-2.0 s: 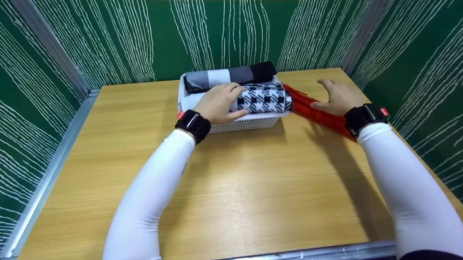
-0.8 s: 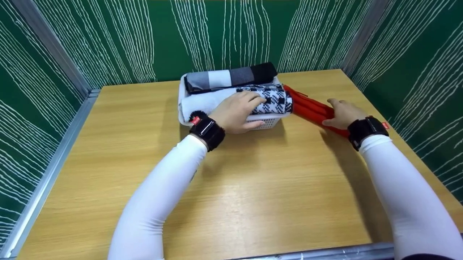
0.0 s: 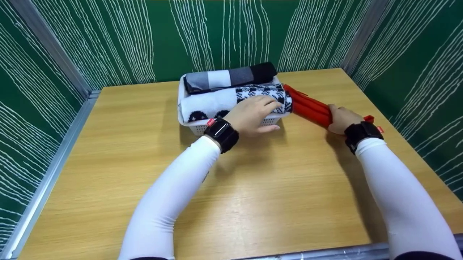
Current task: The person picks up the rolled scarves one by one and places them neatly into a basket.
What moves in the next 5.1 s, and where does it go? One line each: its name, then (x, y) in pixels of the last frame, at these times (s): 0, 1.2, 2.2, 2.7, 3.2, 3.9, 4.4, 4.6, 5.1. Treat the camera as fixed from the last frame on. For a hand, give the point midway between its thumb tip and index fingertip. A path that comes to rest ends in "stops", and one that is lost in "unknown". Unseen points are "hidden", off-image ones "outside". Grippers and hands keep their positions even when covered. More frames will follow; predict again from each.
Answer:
rolled red scarf: (320, 113) (321, 118) (323, 124) (324, 127) (325, 130) (326, 135) stops
left hand: (290, 115) (314, 127) (322, 136) (320, 138) (320, 134) (319, 132) (313, 136) stops
right hand: (339, 115) (341, 120) (344, 126) (346, 128) (350, 129) (352, 133) (352, 134) (353, 133) (356, 135)

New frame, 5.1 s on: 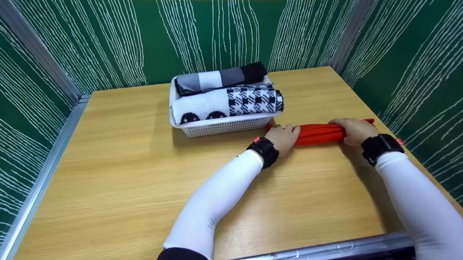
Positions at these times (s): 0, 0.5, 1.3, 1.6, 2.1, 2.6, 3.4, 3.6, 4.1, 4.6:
rolled red scarf: (318, 134) (317, 131) (318, 122) (317, 119) (314, 113) (307, 106) (298, 95) (295, 94) (287, 85) (274, 78)
left hand: (302, 133) (302, 133) (301, 130) (300, 127) (293, 126) (288, 117) (281, 106) (278, 105) (264, 94) (250, 86)
right hand: (346, 131) (345, 126) (346, 116) (346, 111) (342, 104) (339, 97) (332, 86) (330, 83) (324, 76) (315, 69)

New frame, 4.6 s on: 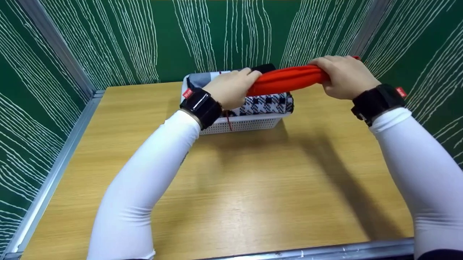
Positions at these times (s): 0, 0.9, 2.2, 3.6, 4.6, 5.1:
rolled red scarf: (286, 79) (271, 73) (250, 66) (235, 73) (232, 83) (234, 82)
left hand: (262, 86) (248, 74) (225, 69) (215, 73) (214, 84) (212, 82)
right hand: (327, 73) (309, 67) (291, 61) (272, 69) (268, 79) (275, 77)

